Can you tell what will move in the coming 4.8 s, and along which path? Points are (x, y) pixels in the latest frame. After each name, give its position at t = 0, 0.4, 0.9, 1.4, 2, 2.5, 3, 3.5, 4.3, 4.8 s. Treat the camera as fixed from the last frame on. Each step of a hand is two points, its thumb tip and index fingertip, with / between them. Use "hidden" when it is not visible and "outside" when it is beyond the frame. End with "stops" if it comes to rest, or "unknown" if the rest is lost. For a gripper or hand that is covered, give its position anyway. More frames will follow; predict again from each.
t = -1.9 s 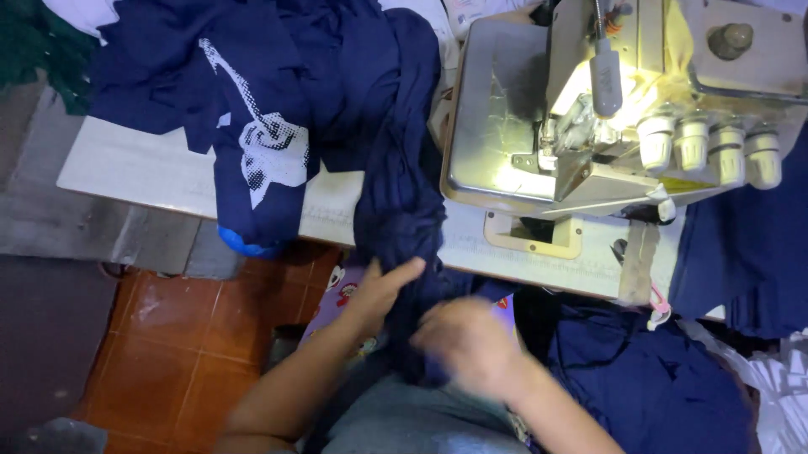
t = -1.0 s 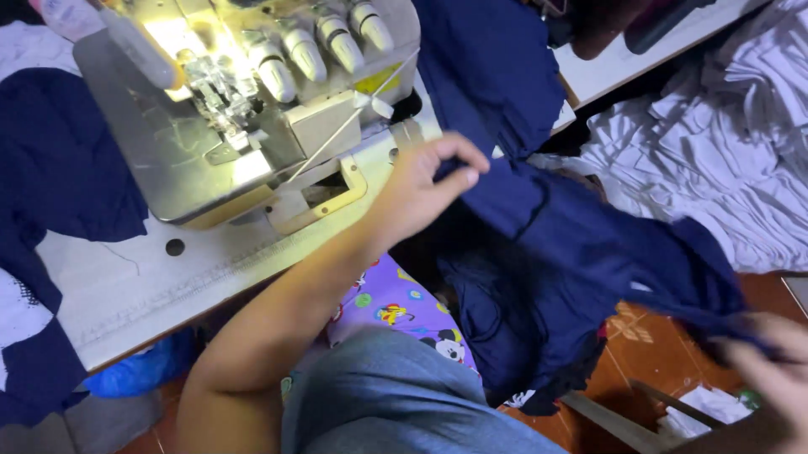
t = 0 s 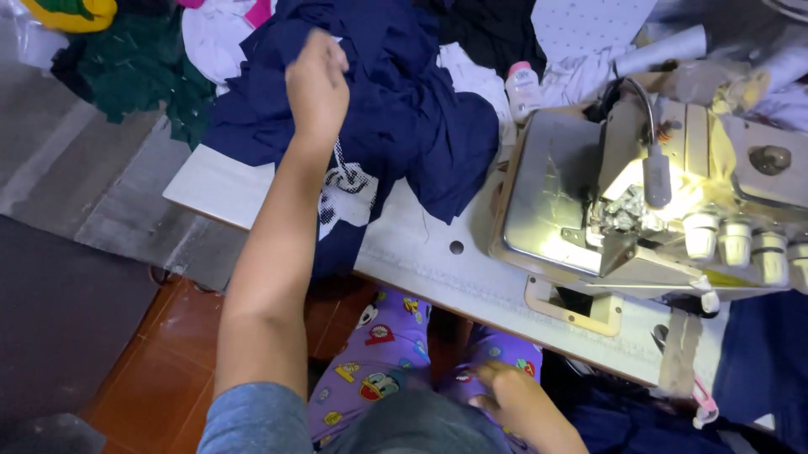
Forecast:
navy T-shirt body with white print: (366, 88) (363, 112) (393, 178) (384, 136) (462, 232) (524, 257) (457, 237) (440, 257) (481, 313) (500, 350)
left hand: (329, 63)/(337, 63) (363, 78)/(356, 90) (420, 229)/(428, 223) (369, 32)/(369, 27) (474, 406)/(489, 394) (442, 237)/(452, 237) (458, 255)/(461, 245) (482, 392)/(472, 376) (451, 292)/(478, 260) (406, 274)/(416, 273)
right hand: (472, 401)/(472, 380) (451, 382)/(447, 367) (439, 300)/(465, 254) (346, 238)/(362, 198) (515, 286)/(509, 263) (661, 353)/(661, 320) (500, 426)/(496, 418) (547, 317)/(512, 295) (616, 443)/(638, 426) (709, 444)/(719, 431)

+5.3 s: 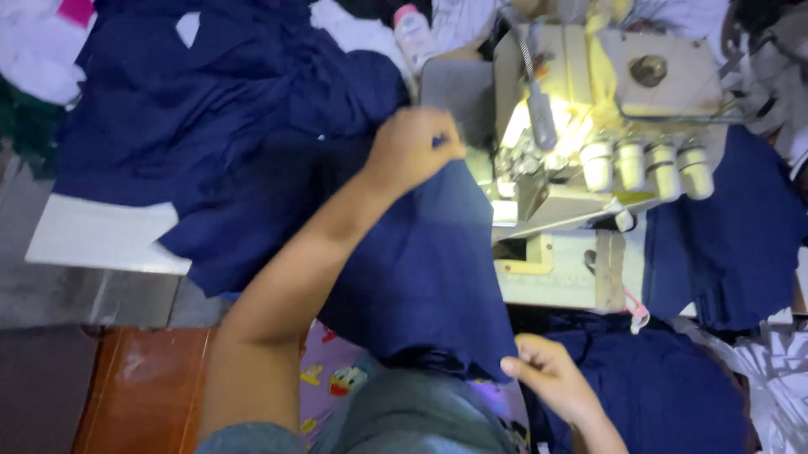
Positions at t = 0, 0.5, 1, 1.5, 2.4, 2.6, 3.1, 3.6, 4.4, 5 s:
navy T-shirt body with white print: (404, 265) (461, 221) (446, 206) (446, 206) (326, 203) (324, 201) (341, 205) (358, 190) (361, 197) (362, 245)
navy sleeve piece: (726, 240) (726, 240) (761, 212) (584, 313) (452, 232) (453, 230) (461, 250) (478, 259) (475, 250) (461, 243)
left hand: (458, 139)/(456, 142) (462, 131)/(456, 124) (497, 285)/(508, 293) (580, 317)/(589, 305) (451, 171)/(445, 138) (454, 166)/(449, 139) (488, 213)/(473, 176) (509, 249)/(508, 196) (502, 233)/(494, 191) (337, 216)/(367, 210)
right hand: (506, 360)/(521, 369) (615, 273)/(622, 272) (721, 260)/(717, 241) (573, 386)/(594, 366) (469, 279)/(466, 281) (470, 279)/(467, 281) (484, 271)/(499, 266) (505, 297)/(508, 313) (508, 287)/(510, 303) (492, 314)/(485, 304)

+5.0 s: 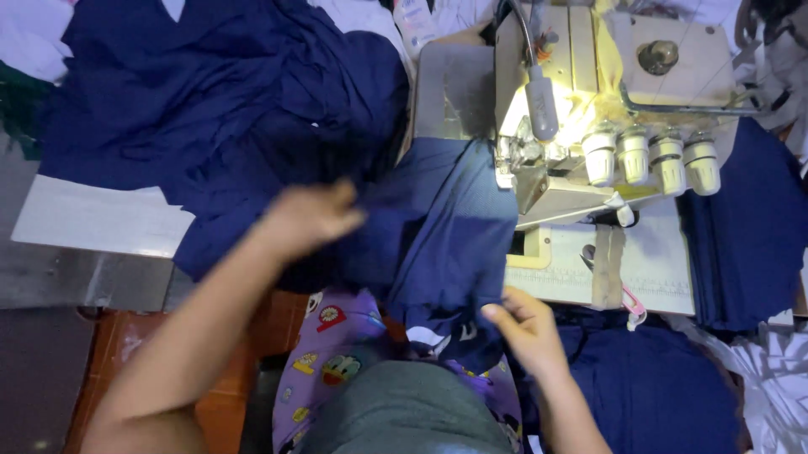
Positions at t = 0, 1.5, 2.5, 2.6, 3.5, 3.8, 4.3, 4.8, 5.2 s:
navy T-shirt body with white print: (353, 233) (358, 199) (356, 169) (356, 207) (340, 147) (342, 154) (332, 154) (331, 156) (333, 165)
navy sleeve piece: (457, 233) (454, 216) (461, 198) (460, 198) (457, 179) (466, 187) (459, 181) (457, 188) (462, 194)
left hand: (331, 202)/(361, 197) (482, 298)/(484, 286) (406, 242)/(386, 198) (347, 234)/(334, 209) (441, 209)/(446, 206) (446, 194)/(447, 195) (467, 262)/(461, 275) (462, 278)/(475, 273) (471, 308)/(478, 310)
right hand: (486, 307)/(480, 296) (477, 325)/(469, 310) (483, 312)/(482, 323) (482, 321)/(484, 333) (476, 265)/(481, 245) (465, 286)/(462, 279) (470, 304)/(461, 302) (483, 290)/(472, 292) (472, 306)/(471, 317)

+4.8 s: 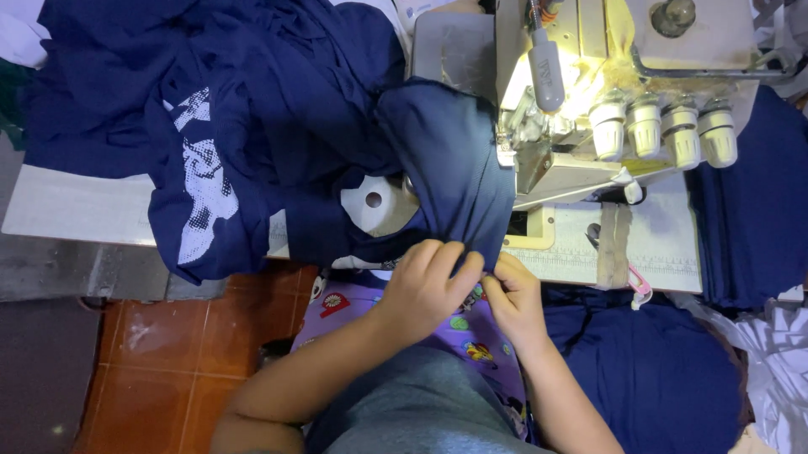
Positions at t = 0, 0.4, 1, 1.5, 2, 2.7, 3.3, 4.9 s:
navy T-shirt body with white print: (322, 139) (324, 142) (329, 143) (328, 143) (342, 162) (344, 178) (341, 186) (417, 289)
navy sleeve piece: (457, 170) (462, 176) (463, 183) (463, 176) (466, 178) (453, 128) (403, 200) hidden
left hand: (463, 264)/(477, 258) (472, 294)/(480, 296) (467, 309)/(475, 310) (474, 302)/(472, 311) (358, 221)/(364, 208) (462, 201)/(497, 184) (463, 249)/(464, 235) (305, 216)/(306, 220)
right hand: (486, 275)/(474, 277) (474, 292)/(473, 303) (472, 315)/(468, 315) (483, 315)/(481, 295) (494, 297)/(487, 298) (497, 220)/(496, 220) (482, 234)/(483, 213) (658, 438)/(643, 420)

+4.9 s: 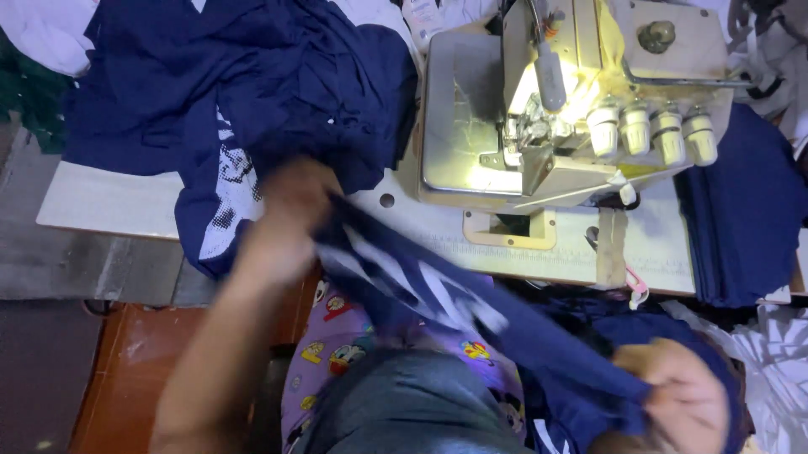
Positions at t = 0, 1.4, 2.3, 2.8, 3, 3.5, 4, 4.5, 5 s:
navy T-shirt body with white print: (429, 284) (416, 216) (416, 216) (350, 190) (345, 196) (347, 193) (370, 203) (372, 202) (357, 186)
navy sleeve piece: (745, 208) (768, 189) (543, 289) (478, 207) (467, 200) (469, 198) (485, 195) (492, 202) (482, 203)
left hand: (336, 204)/(337, 207) (381, 198)/(382, 184) (540, 296)/(548, 280) (484, 146)/(472, 116) (461, 146)/(449, 118) (470, 146)/(465, 136) (517, 222)/(505, 165) (508, 206)/(504, 166) (485, 185)/(478, 138)
right hand: (659, 404)/(645, 393) (718, 240)/(745, 233) (546, 323)/(553, 295) (498, 245)/(493, 247) (483, 260)/(483, 265) (474, 250)/(481, 248) (503, 281)/(507, 297) (506, 265)/(512, 282) (507, 283)/(512, 298)

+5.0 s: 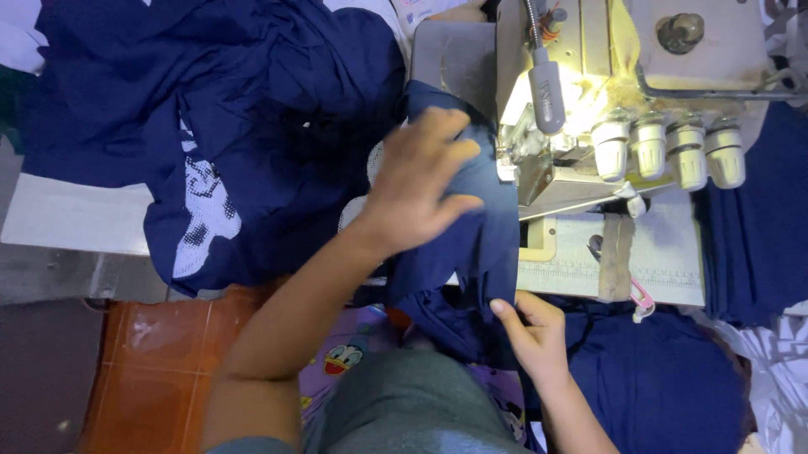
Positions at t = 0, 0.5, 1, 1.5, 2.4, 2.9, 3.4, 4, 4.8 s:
navy T-shirt body with white print: (341, 189) (348, 158) (350, 156) (355, 159) (363, 182) (359, 195) (305, 164) (317, 167) (330, 187)
navy sleeve piece: (465, 233) (433, 239) (452, 228) (450, 227) (460, 187) (460, 198) (448, 186) (457, 198) (459, 182)
left hand: (471, 205)/(464, 151) (303, 105)/(289, 68) (400, 222)/(418, 215) (383, 209)/(392, 215) (487, 240)/(484, 255) (363, 245)/(336, 203) (398, 216)/(404, 187) (427, 153)/(437, 161) (470, 307)/(481, 307)
right hand: (498, 304)/(503, 320) (439, 320)/(447, 301) (450, 331)/(452, 309) (460, 314)/(456, 302) (497, 269)/(491, 267) (487, 311)/(484, 315) (455, 295)/(459, 288) (464, 280)/(463, 281) (470, 302)/(469, 311)

